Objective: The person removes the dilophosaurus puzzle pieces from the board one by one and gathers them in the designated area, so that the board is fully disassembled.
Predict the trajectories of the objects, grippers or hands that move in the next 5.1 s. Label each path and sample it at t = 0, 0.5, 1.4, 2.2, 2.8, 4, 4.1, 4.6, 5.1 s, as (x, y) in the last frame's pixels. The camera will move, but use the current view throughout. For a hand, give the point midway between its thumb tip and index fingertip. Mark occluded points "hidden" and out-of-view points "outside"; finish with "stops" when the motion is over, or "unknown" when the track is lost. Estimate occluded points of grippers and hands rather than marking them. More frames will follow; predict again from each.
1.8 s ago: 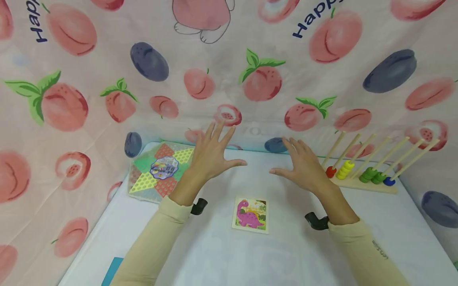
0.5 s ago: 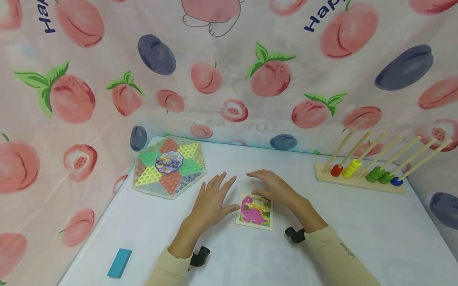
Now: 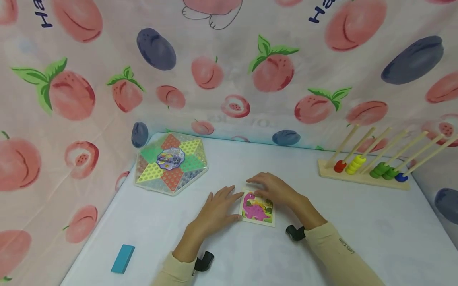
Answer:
wooden dinosaur puzzle board: (258, 209) (258, 209) (258, 209) (258, 209) (258, 209) (258, 209) (258, 209) (256, 205) (248, 199)
puzzle piece with pink dinosaur head: (249, 197) (249, 197) (249, 197) (249, 197) (249, 196) (249, 194) (250, 193) (263, 186) (287, 184)
left hand: (243, 205) (247, 212) stops
right hand: (251, 188) (251, 193) (251, 192) (251, 192) (248, 195) (250, 192) (250, 192) (262, 184) (286, 181)

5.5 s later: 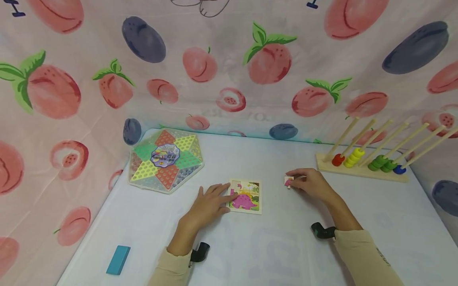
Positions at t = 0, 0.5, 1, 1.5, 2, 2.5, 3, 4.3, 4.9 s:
right hand: (288, 180) (287, 180) (286, 181) (288, 181) (284, 178) (263, 176) (245, 185) (242, 189) (242, 188)

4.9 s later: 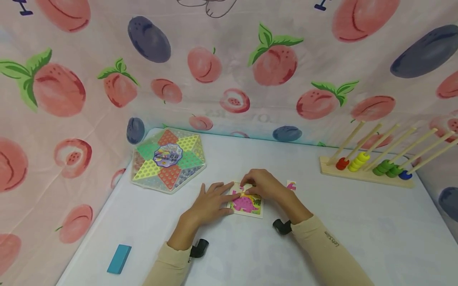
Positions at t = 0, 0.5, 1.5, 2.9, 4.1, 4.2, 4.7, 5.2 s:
cream puzzle piece with pink tab: (247, 188) (247, 188) (250, 183) (312, 176) (308, 185) stops
right hand: (244, 190) (243, 190) (245, 186) (309, 178) (306, 187) stops

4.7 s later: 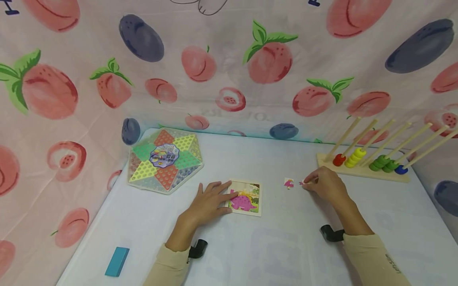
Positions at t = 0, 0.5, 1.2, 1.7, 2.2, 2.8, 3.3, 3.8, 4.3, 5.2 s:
right hand: (304, 186) (304, 185) (297, 178) (264, 177) (253, 192) stops

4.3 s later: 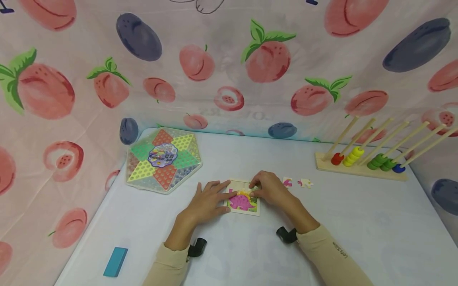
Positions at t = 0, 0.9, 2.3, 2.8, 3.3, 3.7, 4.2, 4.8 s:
puzzle piece with green foliage: (254, 188) (255, 187) (326, 173) (323, 183) stops
right hand: (251, 191) (250, 192) (318, 175) (321, 182) (320, 184) stops

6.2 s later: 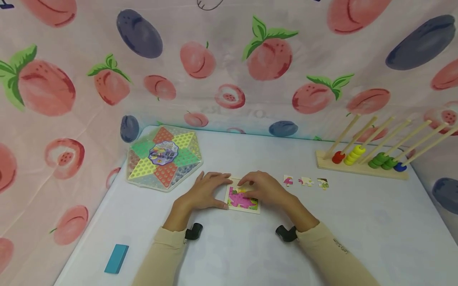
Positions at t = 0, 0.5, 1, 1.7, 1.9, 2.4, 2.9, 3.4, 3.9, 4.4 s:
puzzle piece with pink dinosaur neck: (233, 192) (233, 192) (233, 192) (233, 192) (233, 192) (234, 192) (247, 181) (281, 181) (286, 195) (287, 196)
right hand: (241, 191) (236, 194) (235, 195) (236, 197) (236, 197) (237, 197) (248, 186) (280, 181) (288, 195) (288, 197)

